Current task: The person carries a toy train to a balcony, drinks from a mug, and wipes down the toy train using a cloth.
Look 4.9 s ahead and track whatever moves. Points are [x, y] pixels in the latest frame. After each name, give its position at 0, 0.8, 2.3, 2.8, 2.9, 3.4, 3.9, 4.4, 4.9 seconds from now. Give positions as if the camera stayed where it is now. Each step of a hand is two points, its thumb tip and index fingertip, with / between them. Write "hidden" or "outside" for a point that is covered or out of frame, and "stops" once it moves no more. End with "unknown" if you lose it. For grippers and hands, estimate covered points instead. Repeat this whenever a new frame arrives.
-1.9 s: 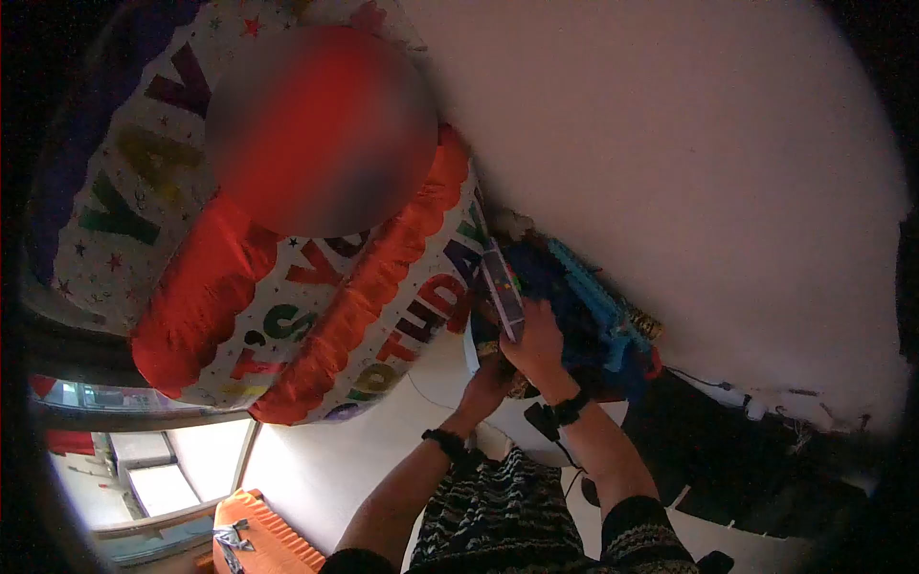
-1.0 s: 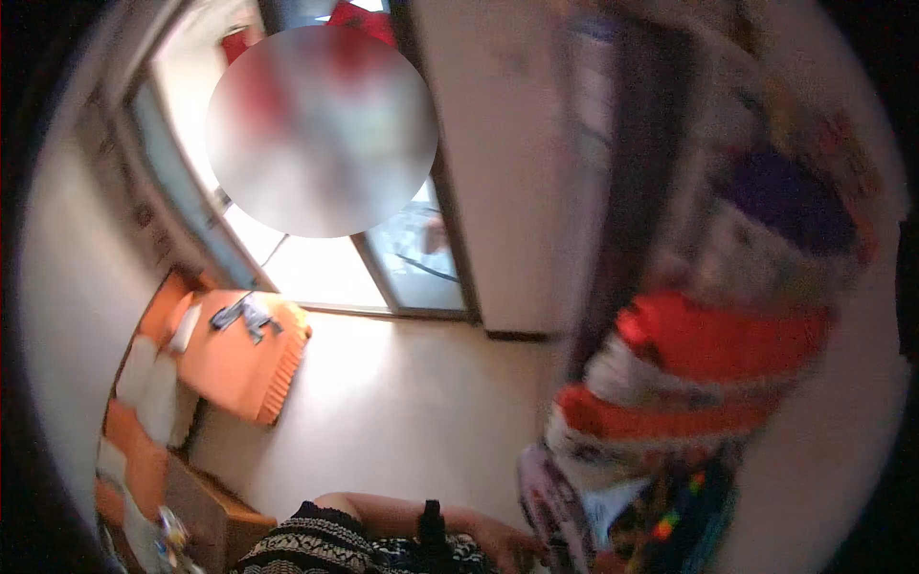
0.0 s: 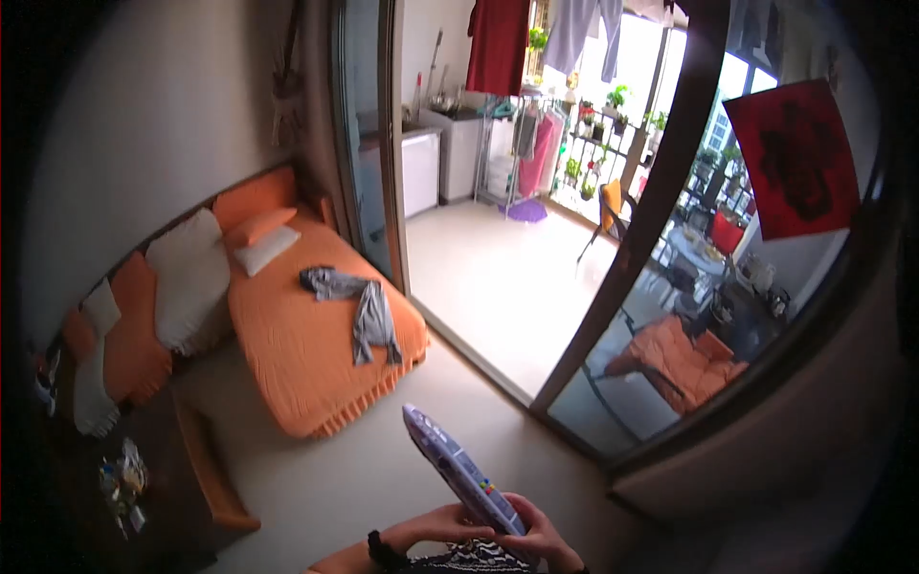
white and blue toy train: [464, 476] [464, 211] [630, 190] [655, 196] [654, 200] [641, 189] stops
left hand: [489, 531]/[495, 517] [475, 235]/[479, 239] [602, 198]/[598, 202] [602, 190]/[592, 192] [599, 188]/[589, 192] [598, 197]/[598, 202] [598, 199]/[601, 203] [616, 204]/[616, 209] [622, 206]/[623, 211]
right hand: [496, 536]/[497, 495] [480, 233]/[484, 223] [623, 192]/[628, 202] [651, 200]/[655, 207] [648, 202]/[654, 210] [635, 188]/[639, 198] stops

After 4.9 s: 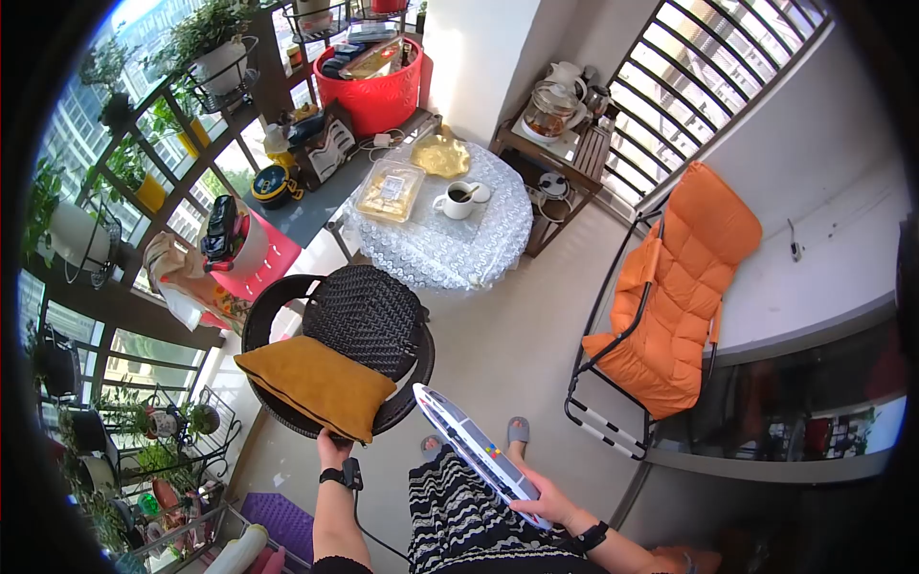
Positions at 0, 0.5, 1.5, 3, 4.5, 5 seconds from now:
white and blue toy train: [481, 453] [472, 447] [429, 242] [440, 240] stops
black wicker chair with mustard cushion: [342, 349] [336, 340] [338, 328] stops
white mug with gold lettering and spoon: [457, 201] [457, 201] [457, 201] [453, 186] [664, 17] outside
left hand: [327, 420]/[336, 412] [313, 405]/[321, 398] [411, 383]/[419, 384] [440, 189]/[441, 195] [707, 14]/[701, 29] outside
right hand: [510, 503]/[508, 466] [503, 495]/[501, 461] [470, 248]/[453, 227] [525, 227]/[523, 212] [706, 13]/outside [716, 14]/outside

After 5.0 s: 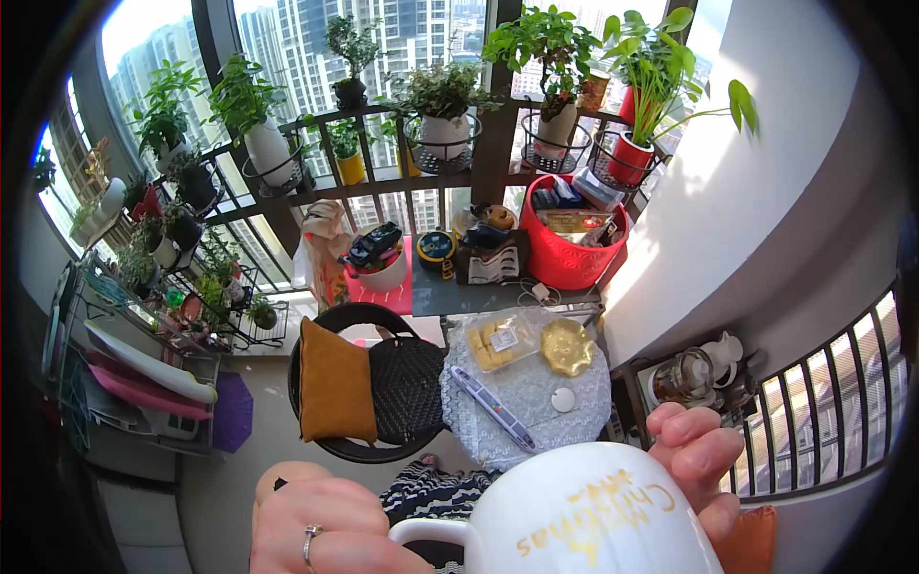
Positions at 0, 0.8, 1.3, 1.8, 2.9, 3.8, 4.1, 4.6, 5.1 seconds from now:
white mug with gold lettering and spoon: [586, 519] [572, 555] [568, 566] [584, 572] outside [596, 566] outside stops
left hand: [405, 569]/[394, 565] [302, 558]/[280, 522] [285, 547]/[239, 508] outside/[268, 537] outside/[295, 573] [315, 534]/[288, 555] [298, 519]/[284, 550] [277, 510]/[277, 549] [256, 519]/[269, 552]
right hand: [672, 572]/[700, 529] [651, 535]/[658, 554] outside [654, 562]/outside [680, 546]/[696, 540] [651, 527]/[674, 492] [705, 533]/[733, 496] [711, 548]/[736, 516] [713, 563]/[738, 535]

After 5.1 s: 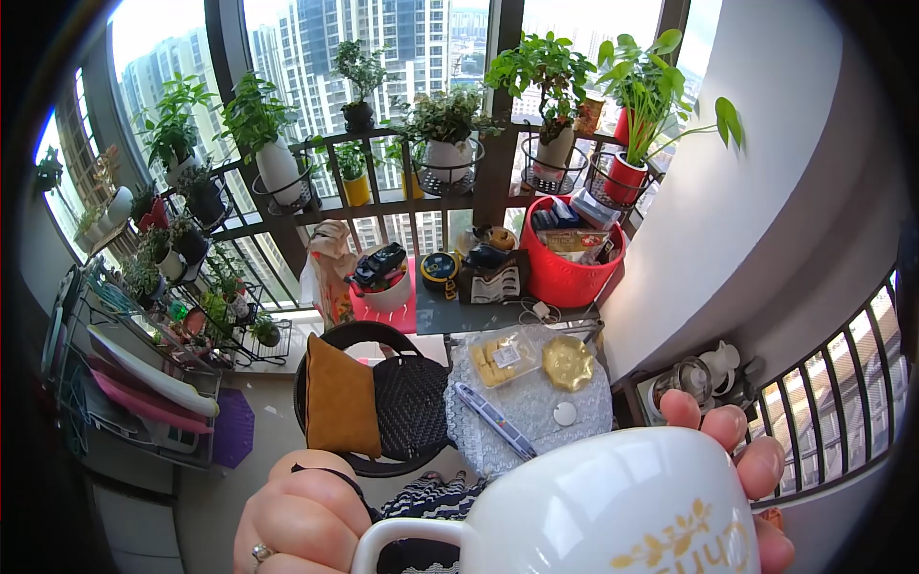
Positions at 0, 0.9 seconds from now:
left hand: [292, 496]/[305, 526] [270, 514]/[279, 521]
right hand: [719, 499]/[735, 460] [727, 555]/[746, 530]

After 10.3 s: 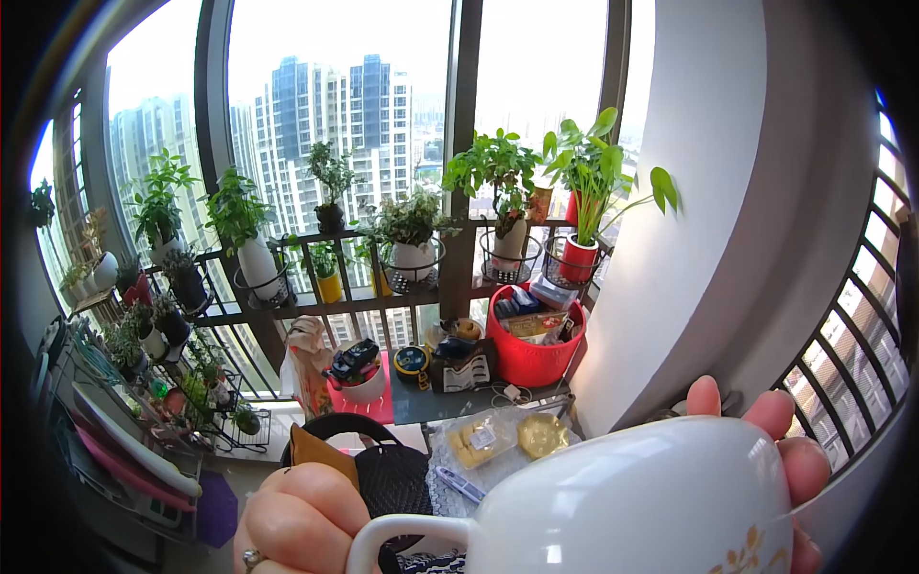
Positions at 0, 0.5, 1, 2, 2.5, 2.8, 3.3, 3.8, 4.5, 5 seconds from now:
white mug with gold lettering and spoon: [632, 505] [655, 500] [708, 496] [552, 491] [546, 490] [537, 485] [525, 479] [520, 477] [513, 480] [513, 480]

